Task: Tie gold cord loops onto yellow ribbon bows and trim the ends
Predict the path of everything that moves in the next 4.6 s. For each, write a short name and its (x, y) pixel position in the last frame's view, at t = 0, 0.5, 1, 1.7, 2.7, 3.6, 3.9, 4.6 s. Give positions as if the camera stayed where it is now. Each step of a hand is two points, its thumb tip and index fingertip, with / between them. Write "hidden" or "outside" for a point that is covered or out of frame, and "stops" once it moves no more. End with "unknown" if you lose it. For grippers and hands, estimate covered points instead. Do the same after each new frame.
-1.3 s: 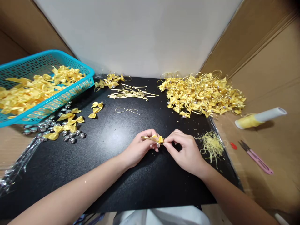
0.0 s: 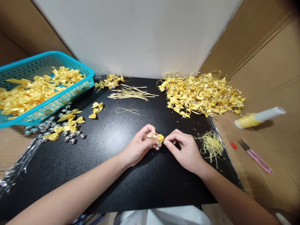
left hand: (162, 141)/(154, 135) (163, 142)/(158, 142) (163, 143)/(160, 143) (162, 142)/(160, 142) (162, 142)/(162, 142) (164, 141)/(163, 139) (161, 138)/(161, 136) (162, 138)/(161, 137)

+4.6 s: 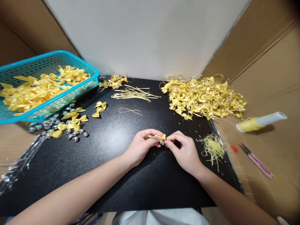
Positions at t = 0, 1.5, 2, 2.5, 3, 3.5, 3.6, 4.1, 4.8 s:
left hand: (164, 139)/(163, 138) (162, 139)/(161, 138) (162, 134)/(156, 133) (162, 132)/(157, 131) (164, 135)/(161, 134) (166, 138)/(162, 136) (165, 137)/(161, 134) (162, 137)/(163, 136) (163, 138)/(164, 132)
right hand: (166, 140)/(164, 144) (165, 139)/(163, 141) (174, 138)/(171, 141) (177, 133)/(175, 133) (185, 130)/(183, 130) (177, 128)/(175, 129) (176, 130)/(173, 132) (178, 133)/(175, 135) (177, 135)/(176, 134)

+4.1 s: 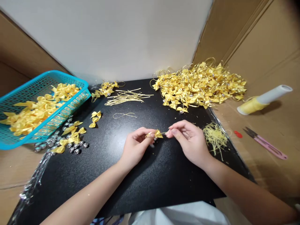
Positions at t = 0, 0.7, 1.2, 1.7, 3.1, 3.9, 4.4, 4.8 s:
left hand: (157, 136)/(159, 134) (158, 137)/(160, 130) (158, 136)/(157, 133) (159, 141)/(158, 135) (159, 138)/(155, 140) (155, 133)/(151, 141) (155, 132)/(153, 134) (154, 132)/(153, 133)
right hand: (170, 130)/(169, 131) (170, 132)/(167, 131) (170, 132)/(167, 128) (169, 135)/(166, 134) (165, 143)/(162, 147) (161, 141)/(160, 140) (161, 139)/(160, 142) (160, 139)/(160, 143)

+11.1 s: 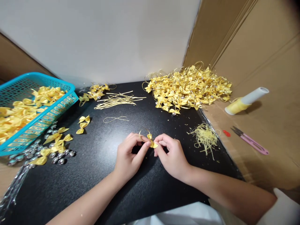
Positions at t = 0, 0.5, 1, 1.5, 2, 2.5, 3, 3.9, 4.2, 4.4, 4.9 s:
yellow ribbon bow with bell and gold cord loop: (151, 141) (150, 144) (149, 147) (149, 145) (150, 144) (149, 143) (149, 142) (150, 140) (150, 137) stops

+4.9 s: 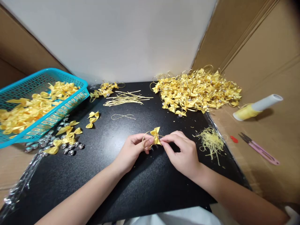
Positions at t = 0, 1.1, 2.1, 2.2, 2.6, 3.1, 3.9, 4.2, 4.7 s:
yellow ribbon bow with bell and gold cord loop: (156, 136) (157, 139) (157, 141) (157, 141) (156, 141) (156, 140) (152, 140) (154, 134) (159, 147)
left hand: (156, 139)/(155, 147) (156, 143)/(156, 147) (159, 143)/(156, 148) (160, 144)/(156, 147) (159, 145)/(153, 148) (159, 143)/(154, 146) (154, 147)/(151, 152) (158, 148)/(161, 146) (162, 145)/(162, 148)
right hand: (164, 141)/(161, 144) (160, 142)/(157, 142) (169, 137)/(168, 139) (166, 135)/(165, 137) (167, 134)/(165, 132) (168, 134)/(162, 133) (162, 137)/(158, 138) (163, 134)/(159, 135) (163, 133)/(161, 132)

